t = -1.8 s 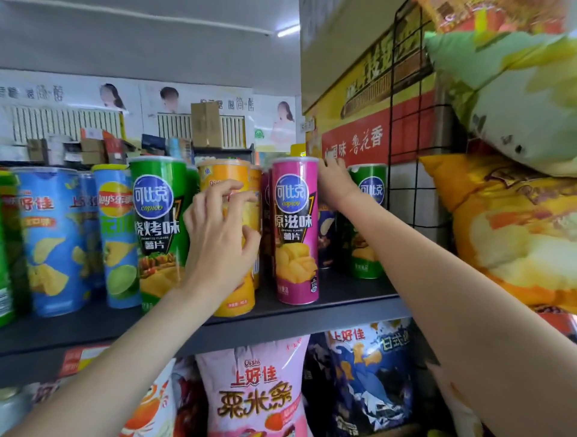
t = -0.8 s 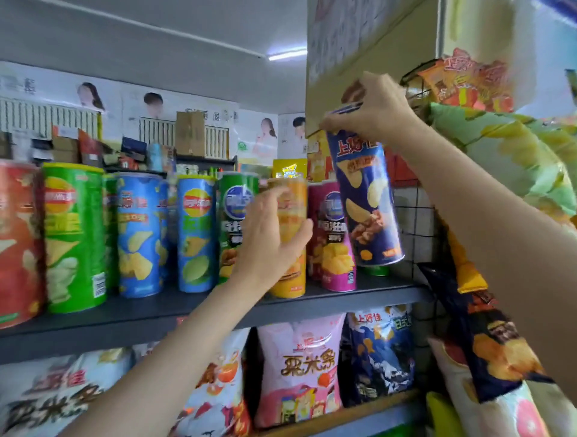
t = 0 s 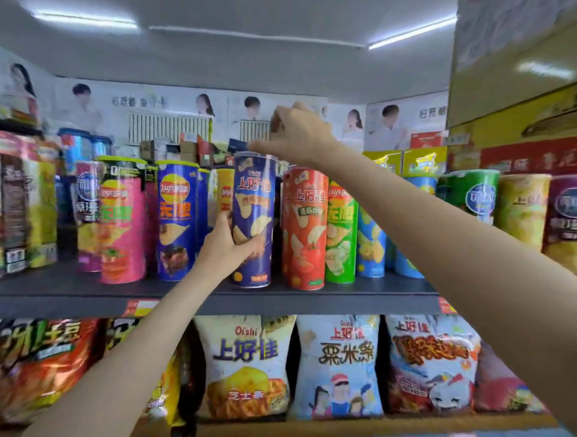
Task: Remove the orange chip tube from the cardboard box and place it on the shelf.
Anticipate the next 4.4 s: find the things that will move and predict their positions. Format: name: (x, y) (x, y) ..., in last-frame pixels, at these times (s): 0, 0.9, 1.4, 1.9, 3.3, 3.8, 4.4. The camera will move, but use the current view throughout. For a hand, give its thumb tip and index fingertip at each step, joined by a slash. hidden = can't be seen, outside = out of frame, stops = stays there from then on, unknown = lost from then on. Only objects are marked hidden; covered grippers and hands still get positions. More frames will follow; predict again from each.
dark blue Oishi chip tube: (253, 221) (285, 226) hidden hidden hidden hidden hidden
pink Copico chip tube: (564, 225) (564, 225) (573, 231) (553, 233) outside outside outside
pink Copico chip tube: (572, 220) (572, 220) (572, 220) (572, 220) (570, 227) (564, 227) outside
left hand: (264, 234)/(240, 208) (431, 232)/(415, 209) outside/(570, 226) outside/(538, 230) (561, 250)/(521, 227) (554, 249)/(521, 228) (576, 244)/(576, 222)
right hand: (241, 144)/(272, 130) (560, 201)/outside outside outside outside outside outside

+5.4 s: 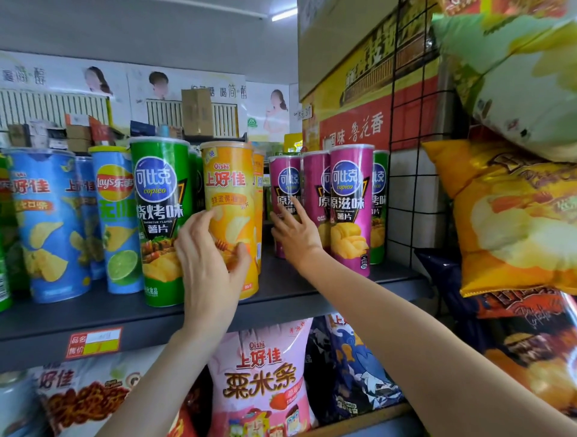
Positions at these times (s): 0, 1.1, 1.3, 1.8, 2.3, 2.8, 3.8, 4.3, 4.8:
pink Copico chip tube: (352, 212) (351, 212) (337, 211) (338, 213) (339, 213) (351, 214) (319, 211) (325, 208) (339, 210)
pink Copico chip tube: (316, 203) (316, 203) (316, 203) (316, 203) (316, 203) (316, 203) (331, 209) (320, 205) (293, 200)
orange Oishi chip tube: (230, 220) (245, 219) (252, 218) stops
left hand: (238, 245)/(211, 212) (267, 252)/(214, 215) (272, 252)/(222, 217) (322, 251)/(303, 219) (322, 237)/(301, 214) (322, 257)/(318, 225) (316, 240)/(283, 209) (319, 245)/(279, 216) (332, 252)/(295, 213)
right hand: (279, 244)/(268, 222) (329, 254)/(374, 214) (317, 255)/(359, 214) (314, 252)/(339, 218) (319, 256)/(344, 220) (323, 257)/(355, 216) (313, 260)/(316, 233) (312, 238)/(324, 222) (328, 230)/(326, 226)

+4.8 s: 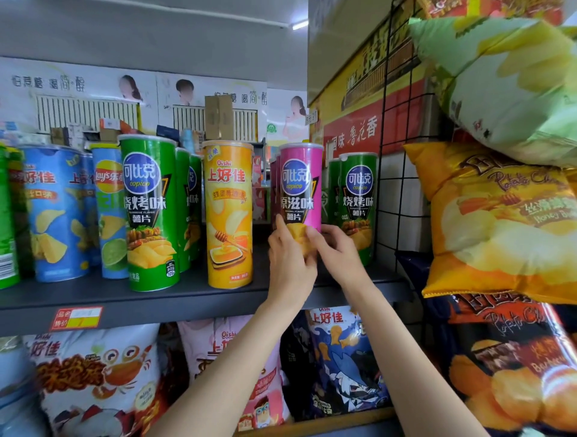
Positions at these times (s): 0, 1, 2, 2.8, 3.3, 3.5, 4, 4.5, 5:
pink Copico chip tube: (300, 205) (295, 194) (295, 194) (295, 194) (295, 211) (300, 211) stops
green Copico chip tube: (358, 208) (349, 207) (321, 216) (349, 207) (352, 211) stops
green Copico chip tube: (334, 196) hidden (351, 200) (327, 209) stops
left hand: (310, 251)/(277, 211) (326, 230)/(297, 204) (343, 223)/(300, 200) (371, 217)/(324, 199) (306, 247)/(268, 211) (310, 248)/(275, 212) (185, 247)/(161, 212) (166, 249)/(147, 208) (212, 251)/(195, 224)
right hand: (307, 228)/(309, 225) (327, 238)/(367, 223) (340, 215)/(350, 216) (336, 267)/(358, 233) (338, 253)/(364, 229) (337, 255)/(368, 226) (204, 248)/(253, 206) (211, 252)/(259, 216) (221, 253)/(263, 214)

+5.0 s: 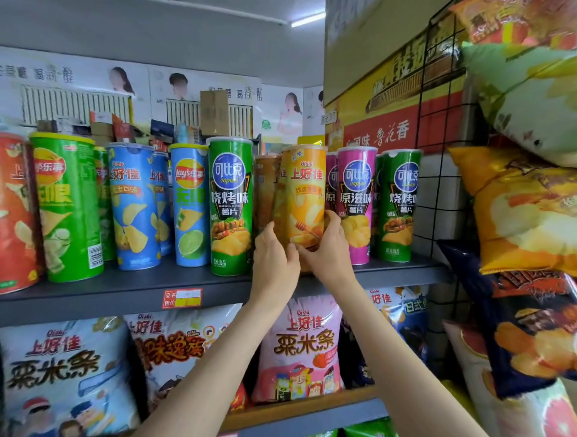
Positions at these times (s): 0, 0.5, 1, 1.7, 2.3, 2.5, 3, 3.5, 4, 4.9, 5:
orange Oishi chip tube: (305, 207) (300, 208) (281, 209) (277, 208) (275, 208) (275, 208) (276, 208) (299, 207) stops
orange Oishi chip tube: (281, 198) (292, 200) (300, 202) (306, 205) (307, 205) (304, 204) (299, 203) (288, 203) (275, 203) stops
green Copico chip tube: (231, 206) (231, 206) (231, 206) (231, 206) (231, 206) (231, 206) (231, 206) (231, 206) (231, 206) (243, 207) (243, 206)
left hand: (289, 240)/(269, 216) (274, 234)/(263, 205) (291, 232)/(255, 198) (293, 249)/(258, 205) (289, 249)/(256, 207) (288, 250)/(254, 208) (287, 251)/(256, 209) (302, 252)/(283, 208) (228, 241)/(196, 213) (248, 235)/(206, 208) (247, 233)/(208, 207)
right hand: (292, 242)/(325, 208) (285, 223)/(318, 199) (299, 218)/(310, 204) (290, 223)/(312, 210) (284, 232)/(316, 210) (283, 234)/(313, 211) (283, 238)/(307, 209) (293, 240)/(311, 220) (289, 241)/(311, 219) (277, 211)/(297, 188) (290, 216)/(324, 196)

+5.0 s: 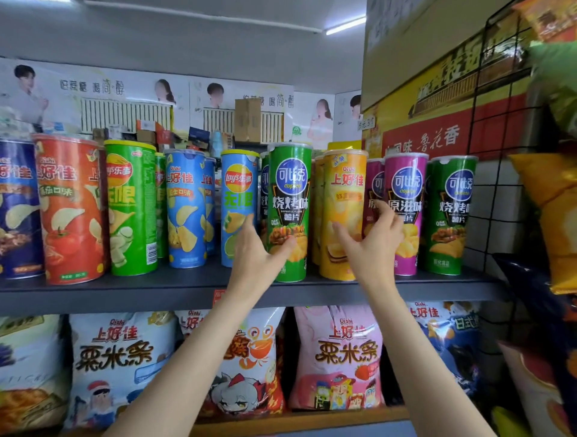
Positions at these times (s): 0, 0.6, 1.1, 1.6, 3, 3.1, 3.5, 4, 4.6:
orange Oishi chip tube: (343, 214) (333, 215) stops
left hand: (293, 239)/(255, 212) (300, 254)/(268, 222) (299, 254)/(271, 224) (201, 243)/(174, 219) (198, 250)/(162, 225) (198, 259)/(158, 231) (198, 267)/(155, 234) (197, 265)/(148, 234) (151, 261)/(127, 226)
right hand: (336, 224)/(372, 204) (314, 246)/(349, 217) (310, 252)/(344, 220) (213, 240)/(249, 202) (204, 249)/(255, 211) (204, 258)/(255, 219) (204, 266)/(253, 232) (204, 263)/(250, 227) (185, 249)/(220, 224)

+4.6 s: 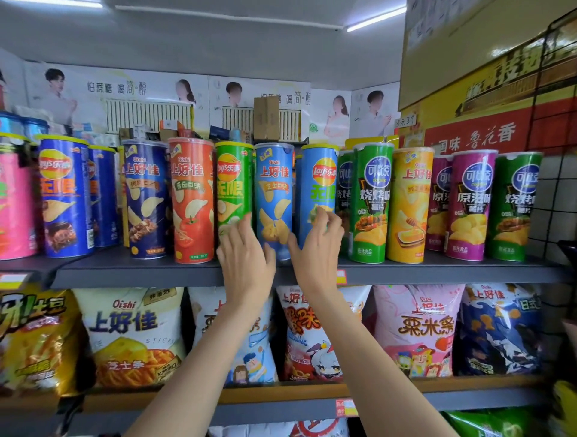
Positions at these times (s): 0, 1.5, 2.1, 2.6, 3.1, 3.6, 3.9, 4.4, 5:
light blue Oishi chip tube: (274, 201) (274, 201) (274, 201) (274, 201) (274, 201) (265, 202) (221, 204) stops
green Lay's chip tube: (234, 196) (214, 198) (211, 198) (205, 198) (210, 194) (210, 194) (210, 194) hidden hidden
red Oishi tomato chip tube: (193, 201) (178, 201) (177, 200) (171, 199) (163, 193) stops
left hand: (264, 244)/(244, 214) (197, 242)/(178, 224) (199, 241)/(167, 221) (196, 240)/(160, 211) (228, 224)/(221, 199) (271, 211)/(242, 195) (233, 206)/(216, 196) (229, 205)/(208, 196) (229, 204)/(208, 198)
right hand: (290, 234)/(317, 213) (206, 232)/(252, 192) (208, 233)/(248, 195) (208, 233)/(247, 197) (258, 213)/(299, 190) (246, 226)/(285, 200) (257, 211)/(270, 209) (260, 209)/(287, 194) (252, 214)/(283, 204)

